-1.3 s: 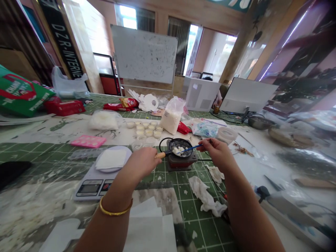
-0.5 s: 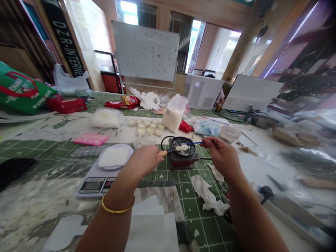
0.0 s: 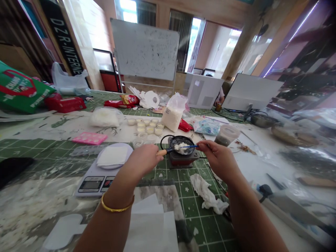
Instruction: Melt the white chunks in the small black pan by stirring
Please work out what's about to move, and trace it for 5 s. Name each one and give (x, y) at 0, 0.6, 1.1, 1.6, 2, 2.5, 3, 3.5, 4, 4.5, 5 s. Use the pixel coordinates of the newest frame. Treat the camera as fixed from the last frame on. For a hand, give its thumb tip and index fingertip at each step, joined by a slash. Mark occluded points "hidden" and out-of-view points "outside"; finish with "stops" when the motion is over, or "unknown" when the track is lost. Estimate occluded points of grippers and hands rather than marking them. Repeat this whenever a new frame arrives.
thin blue stirring stick: (191, 146) (192, 147) (193, 146) (198, 144) (198, 150) (190, 148) (188, 148) (188, 145) (187, 145) (190, 144) (185, 143)
right hand: (204, 144)/(199, 144) (203, 145)/(198, 145) (205, 146)/(200, 145) (209, 144)/(204, 144) (209, 149)/(204, 148) (201, 149)/(196, 148) (196, 151)/(192, 149) (198, 144)/(195, 143) (198, 144)/(194, 144) (196, 146)/(191, 143) (190, 145)/(188, 142)

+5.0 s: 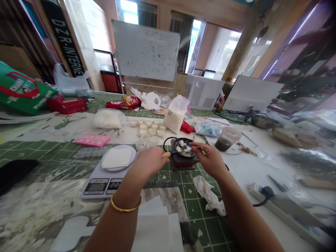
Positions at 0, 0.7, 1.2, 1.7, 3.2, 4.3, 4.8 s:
thin blue stirring stick: (188, 146) (189, 145) (195, 145) (191, 147) (198, 145) (199, 148) (192, 148)
right hand: (195, 148)/(191, 145) (196, 146)/(192, 144) (200, 148)/(196, 145) (198, 150)/(194, 147) (204, 148)/(200, 145) (205, 148)/(201, 148) (202, 149)/(198, 148)

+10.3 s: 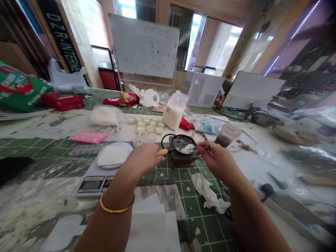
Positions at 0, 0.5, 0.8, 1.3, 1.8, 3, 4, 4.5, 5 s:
thin blue stirring stick: (194, 148) (187, 146) (185, 147) (194, 145) (192, 148) (188, 150) (192, 152) (198, 146) (204, 145)
left hand: (163, 157)/(156, 160) (164, 158)/(157, 160) (164, 158)/(157, 160) (164, 155)/(157, 159) (165, 155)/(158, 160) (164, 152)/(157, 159) (166, 151)/(160, 156) (186, 157)/(186, 150) (186, 149)/(185, 142)
right hand: (201, 147)/(197, 148) (198, 148)/(193, 147) (195, 149)/(190, 147) (198, 148)/(194, 147) (199, 147)/(193, 147) (200, 150)/(194, 148) (202, 151)/(196, 151) (206, 146)/(201, 146) (212, 145)/(205, 147)

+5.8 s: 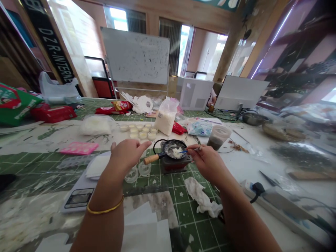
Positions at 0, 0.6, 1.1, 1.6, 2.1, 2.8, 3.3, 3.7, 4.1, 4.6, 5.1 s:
thin blue stirring stick: (185, 150) (184, 150) (180, 153) (182, 150) (179, 153) (176, 153) (180, 149) (182, 149) (187, 145) (183, 149) (180, 148)
left hand: (147, 142)/(142, 152) (139, 132)/(136, 147) (156, 157)/(149, 164) (158, 158)/(151, 164) stops

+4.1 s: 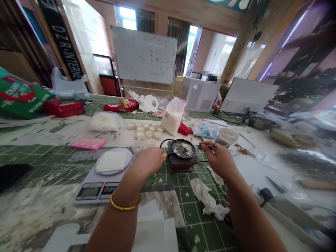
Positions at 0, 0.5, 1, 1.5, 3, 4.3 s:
thin blue stirring stick: (196, 146) (192, 149) (188, 149) stops
right hand: (200, 146)/(196, 145) (201, 148)/(196, 148) (197, 149)/(192, 148) stops

